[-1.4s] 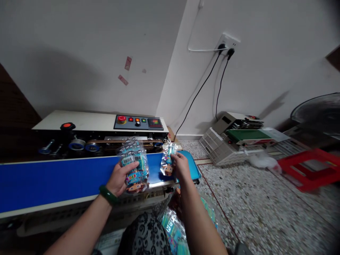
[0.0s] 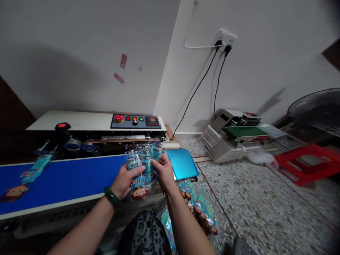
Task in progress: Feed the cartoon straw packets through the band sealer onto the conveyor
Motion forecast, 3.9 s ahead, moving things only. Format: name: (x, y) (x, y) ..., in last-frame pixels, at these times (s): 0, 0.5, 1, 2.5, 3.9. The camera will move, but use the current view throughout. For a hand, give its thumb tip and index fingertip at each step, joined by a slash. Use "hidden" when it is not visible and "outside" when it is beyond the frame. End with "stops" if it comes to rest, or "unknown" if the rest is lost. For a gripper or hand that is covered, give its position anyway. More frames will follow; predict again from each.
stack of cartoon straw packets: (139, 171) (133, 166) stops
cartoon straw packet: (156, 156) (164, 161) hidden hidden hidden
cartoon straw packet: hidden hidden (151, 159) (100, 168) hidden
cartoon straw packet: hidden hidden hidden (155, 158) (62, 172)
left hand: (146, 167)/(145, 161) (137, 162)/(137, 155) (139, 163)/(139, 156) (139, 161)/(138, 156) (138, 160)/(135, 155)
right hand: (152, 160)/(155, 159) (165, 154)/(166, 155) (152, 153)/(148, 152) (163, 153)/(159, 153) unknown

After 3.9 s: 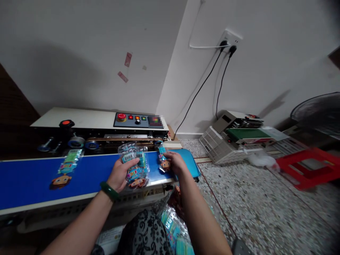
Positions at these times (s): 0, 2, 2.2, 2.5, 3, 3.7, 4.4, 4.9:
cartoon straw packet: hidden (168, 161) (160, 157) (139, 160) (86, 167) (86, 167) hidden hidden
cartoon straw packet: hidden hidden hidden hidden (167, 160) (119, 157) hidden hidden
cartoon straw packet: hidden hidden hidden hidden hidden (161, 161) (34, 170) hidden
cartoon straw packet: hidden hidden hidden hidden hidden hidden (148, 156) (100, 164)
left hand: (140, 159)/(138, 154) (142, 161)/(138, 155) (143, 160)/(139, 156) (143, 160)/(140, 154) (143, 161)/(140, 155) (142, 159)/(139, 156) (140, 157)/(138, 158) (142, 159)/(143, 160)

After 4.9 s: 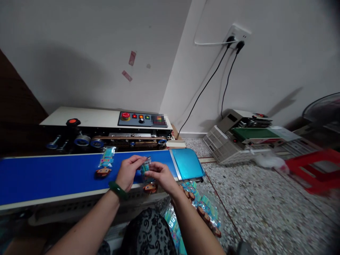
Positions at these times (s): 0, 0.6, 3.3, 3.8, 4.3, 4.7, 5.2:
thick bundle of cartoon straw packets: hidden hidden outside outside outside (223, 197) (149, 166)
cartoon straw packet: (148, 175) (163, 153) hidden hidden hidden hidden hidden
left hand: (146, 158)/(147, 159) (147, 157)/(148, 158) outside outside outside (233, 208)/(224, 185) (154, 166)/(151, 154)
right hand: (145, 173)/(147, 168) (162, 148)/(165, 147) outside outside outside (227, 196)/(226, 174) (154, 169)/(159, 155)

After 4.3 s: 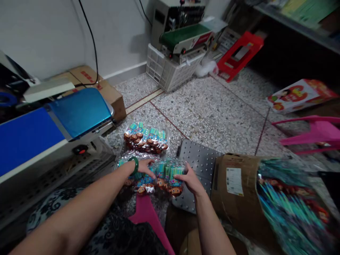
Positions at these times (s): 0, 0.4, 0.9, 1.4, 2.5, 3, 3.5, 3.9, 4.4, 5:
thick bundle of cartoon straw packets: (168, 176) (61, 144) outside outside outside outside outside outside outside outside
left hand: (155, 179)/(159, 163) (73, 153)/(74, 122) outside outside unknown
right hand: (175, 175)/(178, 161) (48, 143)/(69, 102) outside outside outside outside outside outside (15, 111)/(18, 110) outside

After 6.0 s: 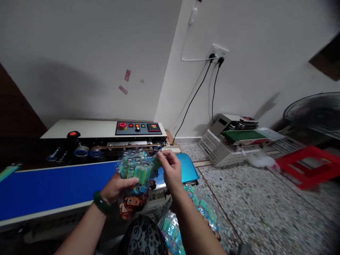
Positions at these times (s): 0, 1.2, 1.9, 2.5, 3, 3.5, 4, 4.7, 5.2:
thick bundle of cartoon straw packets: (135, 181) (129, 171) (132, 168) (129, 167) (132, 170) (130, 168) (130, 169) (128, 165) (132, 165)
cartoon straw packet: hidden hidden hidden (164, 163) (130, 168) (79, 176) (79, 176) hidden hidden
cartoon straw packet: hidden hidden hidden hidden hidden (164, 160) (156, 164) (95, 172) (95, 172)
cartoon straw packet: hidden hidden hidden hidden hidden hidden hidden (148, 167) (161, 166)
left hand: (140, 178)/(141, 160) (132, 169)/(131, 164) (135, 164)/(133, 155) (132, 163)/(129, 153) (135, 164)/(133, 153) (133, 164)/(131, 154) (133, 163)/(130, 153) (136, 163)/(134, 156) (137, 163)/(133, 155)

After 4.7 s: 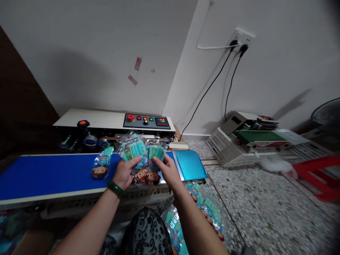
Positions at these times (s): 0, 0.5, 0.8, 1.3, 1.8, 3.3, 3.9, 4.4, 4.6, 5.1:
thick bundle of cartoon straw packets: (135, 157) (139, 158) (135, 157) (138, 157) (137, 160) (140, 164) stops
cartoon straw packet: (156, 161) (170, 161) (173, 160) (140, 161) (94, 163) hidden hidden hidden hidden hidden
cartoon straw packet: hidden hidden hidden hidden hidden (165, 156) (123, 159) (123, 159) (123, 159) hidden
cartoon straw packet: hidden hidden hidden hidden hidden hidden (160, 154) (165, 157) (152, 158) (106, 162)
left hand: (143, 156)/(141, 149) (144, 156)/(141, 148) (140, 155)/(136, 146) (144, 155)/(141, 147) (142, 158)/(141, 150) (143, 159)/(141, 154) (150, 162)/(149, 156) (145, 160)/(143, 155) (146, 160)/(145, 154) (147, 160)/(145, 158)
right hand: (153, 158)/(152, 155) (168, 156)/(171, 152) (172, 154)/(174, 153) (145, 165)/(150, 153) (172, 153)/(174, 153) (169, 152)/(170, 151) (163, 153)/(160, 152) (167, 151)/(169, 151) (159, 152)/(158, 150) (174, 152)/(170, 152)

